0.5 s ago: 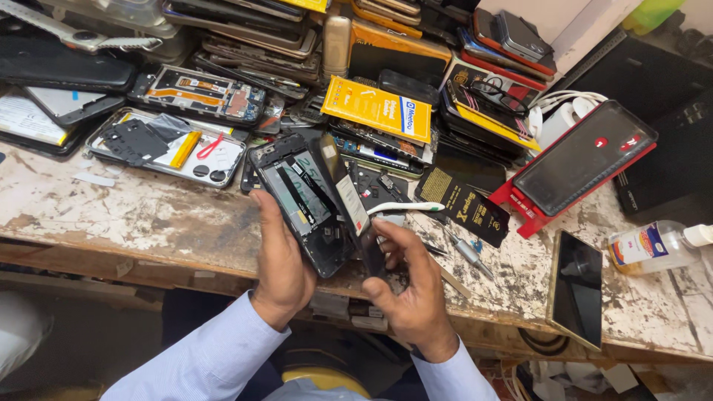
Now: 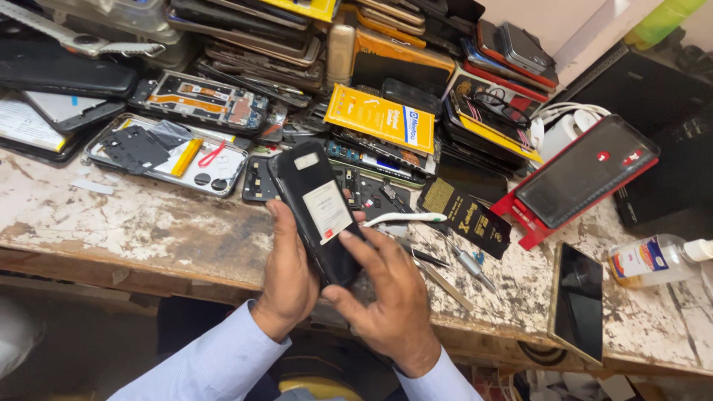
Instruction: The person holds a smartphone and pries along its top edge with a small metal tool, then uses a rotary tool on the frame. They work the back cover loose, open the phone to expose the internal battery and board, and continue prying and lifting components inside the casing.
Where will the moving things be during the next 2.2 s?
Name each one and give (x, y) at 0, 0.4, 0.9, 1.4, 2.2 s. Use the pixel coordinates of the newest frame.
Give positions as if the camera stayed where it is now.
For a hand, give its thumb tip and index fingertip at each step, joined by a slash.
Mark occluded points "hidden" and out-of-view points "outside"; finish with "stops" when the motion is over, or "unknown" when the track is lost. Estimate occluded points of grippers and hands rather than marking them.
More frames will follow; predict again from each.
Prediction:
black smartphone: (315, 214) (318, 214) (228, 172) (335, 160) (395, 123)
black phone back cover with white label: (323, 212) (324, 211) (230, 169) hidden hidden
left hand: (270, 205)/(339, 191) (285, 196)/(340, 194) (164, 136)/(255, 121) (325, 201)/(361, 129) (403, 163)/(427, 103)
right hand: (329, 289)/(353, 233) (321, 302)/(341, 241) (388, 278)/(388, 242) (390, 276)/(390, 246) (391, 272)/(390, 247)

